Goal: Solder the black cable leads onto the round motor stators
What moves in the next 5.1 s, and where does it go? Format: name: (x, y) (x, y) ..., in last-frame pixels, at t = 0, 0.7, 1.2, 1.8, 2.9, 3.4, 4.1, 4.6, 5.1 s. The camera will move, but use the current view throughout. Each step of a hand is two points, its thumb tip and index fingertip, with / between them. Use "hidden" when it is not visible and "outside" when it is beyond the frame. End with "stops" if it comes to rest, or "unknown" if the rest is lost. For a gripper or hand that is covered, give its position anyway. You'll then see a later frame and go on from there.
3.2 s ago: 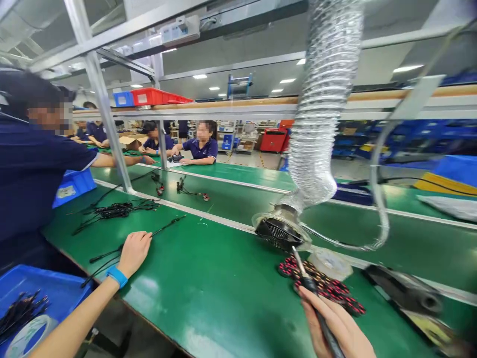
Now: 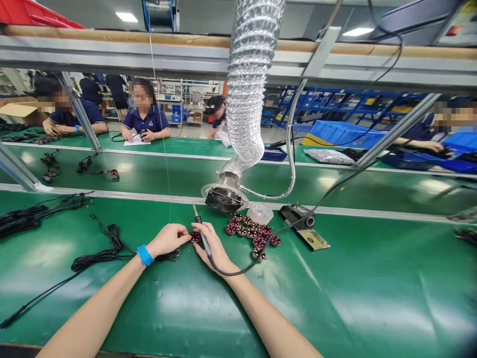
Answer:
coiled black cable: (114, 237) (120, 235) (120, 236) (120, 234) (121, 235) (119, 235) (134, 240) stops
left hand: (191, 236)/(186, 242) (188, 236)/(188, 239) (190, 227)/(190, 231) (198, 240)/(185, 247) (193, 230)/(190, 238) (188, 222)/(184, 234) (188, 282)/(185, 272) (188, 238)/(188, 239) (194, 235)/(193, 244)

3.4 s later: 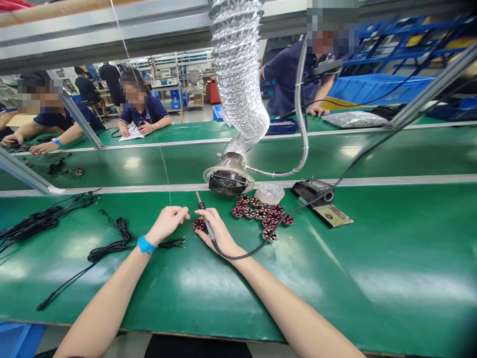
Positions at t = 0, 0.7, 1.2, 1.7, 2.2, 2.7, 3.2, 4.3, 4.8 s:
grey soldering iron: (207, 223) (211, 222) (207, 221) (213, 218) (214, 217) (213, 218) (212, 218) (210, 223) (223, 218)
coiled black cable: (123, 229) (137, 232) stops
left hand: (190, 211)/(188, 222) (194, 268)/(191, 259) (191, 226)/(192, 227) (196, 223)/(196, 232) (198, 224)/(195, 232) (195, 226)/(193, 232) (195, 223)/(194, 229) (195, 229)/(193, 234) (190, 223)/(188, 227)
right hand: (199, 231)/(196, 213) (201, 226)/(199, 210) (199, 230)/(195, 213) (202, 223)/(201, 211) (200, 224)/(202, 211) (198, 225)/(202, 211) (198, 224)/(201, 213) (199, 226)/(197, 216) (214, 212)/(208, 210)

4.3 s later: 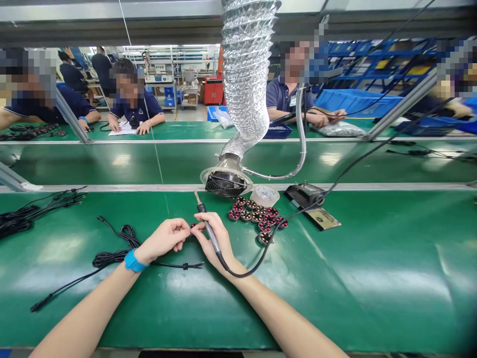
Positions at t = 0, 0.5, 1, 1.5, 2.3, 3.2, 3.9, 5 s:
grey soldering iron: (208, 226) (222, 221) (221, 230) (223, 228) (222, 229) (202, 225) stops
left hand: (192, 233)/(190, 237) (186, 226)/(184, 230) (188, 225)/(184, 230) (188, 225)/(185, 230) (188, 225)/(185, 230) (187, 226)/(186, 231) (188, 228)/(186, 232) (185, 227)/(182, 234)
right hand: (196, 229)/(194, 218) (212, 214)/(206, 212) (209, 223)/(203, 227) (212, 221)/(206, 224) (210, 222)/(204, 225) (196, 223)/(190, 215) (193, 224)/(184, 215) (195, 229)/(189, 216)

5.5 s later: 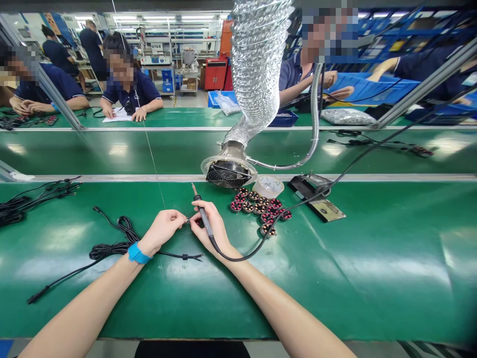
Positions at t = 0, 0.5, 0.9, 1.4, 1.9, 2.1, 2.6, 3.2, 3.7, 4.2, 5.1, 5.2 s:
grey soldering iron: (203, 215) (229, 220) (226, 226) (228, 225) (228, 223) (228, 223) (228, 225) (228, 226) (229, 224) (224, 221) (199, 222) (201, 221)
right hand: (196, 221)/(192, 205) (215, 212)/(208, 216) (211, 218)/(205, 224) (213, 217)/(206, 222) (215, 216)/(207, 222) (214, 215)/(207, 220) (214, 217)/(207, 223) (214, 218)/(206, 224) (216, 216)/(209, 222) (213, 213)/(206, 214) (195, 221)/(186, 210) (196, 222)/(188, 210)

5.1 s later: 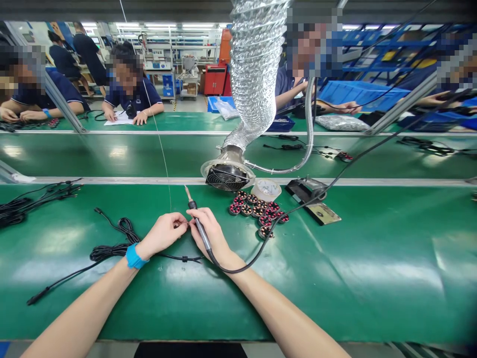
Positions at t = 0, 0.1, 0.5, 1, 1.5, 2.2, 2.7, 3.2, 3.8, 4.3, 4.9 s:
grey soldering iron: (198, 224) (200, 223) (197, 226) (198, 226) (199, 223) (204, 221) (211, 220) (224, 229) (226, 227) (216, 222) (202, 218)
right hand: (195, 224)/(186, 212) (196, 224)/(188, 212) (194, 228)/(186, 215) (196, 232)/(188, 215) (196, 229)/(188, 215) (196, 227)/(195, 210) (203, 217)/(202, 208) (212, 221)/(206, 227) (213, 219)/(207, 224) (207, 215)/(201, 210) (195, 226)/(192, 206)

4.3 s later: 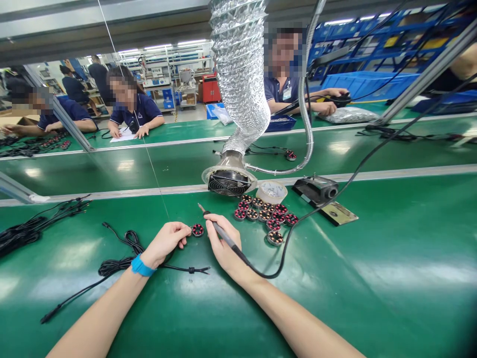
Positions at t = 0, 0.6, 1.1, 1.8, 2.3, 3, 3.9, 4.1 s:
grey soldering iron: (219, 230) (205, 226) (213, 224) (215, 221) (210, 225) stops
left hand: (194, 229)/(192, 237) (194, 228)/(191, 235) (192, 224)/(184, 231) (189, 222)/(186, 230) (194, 228)/(187, 233) (194, 229)/(188, 234) (198, 229)/(192, 233) (197, 230)/(193, 233)
right hand: (210, 224)/(204, 219) (200, 235)/(194, 214) (203, 230)/(201, 211) (198, 229)/(202, 211) (202, 235)/(199, 215) stops

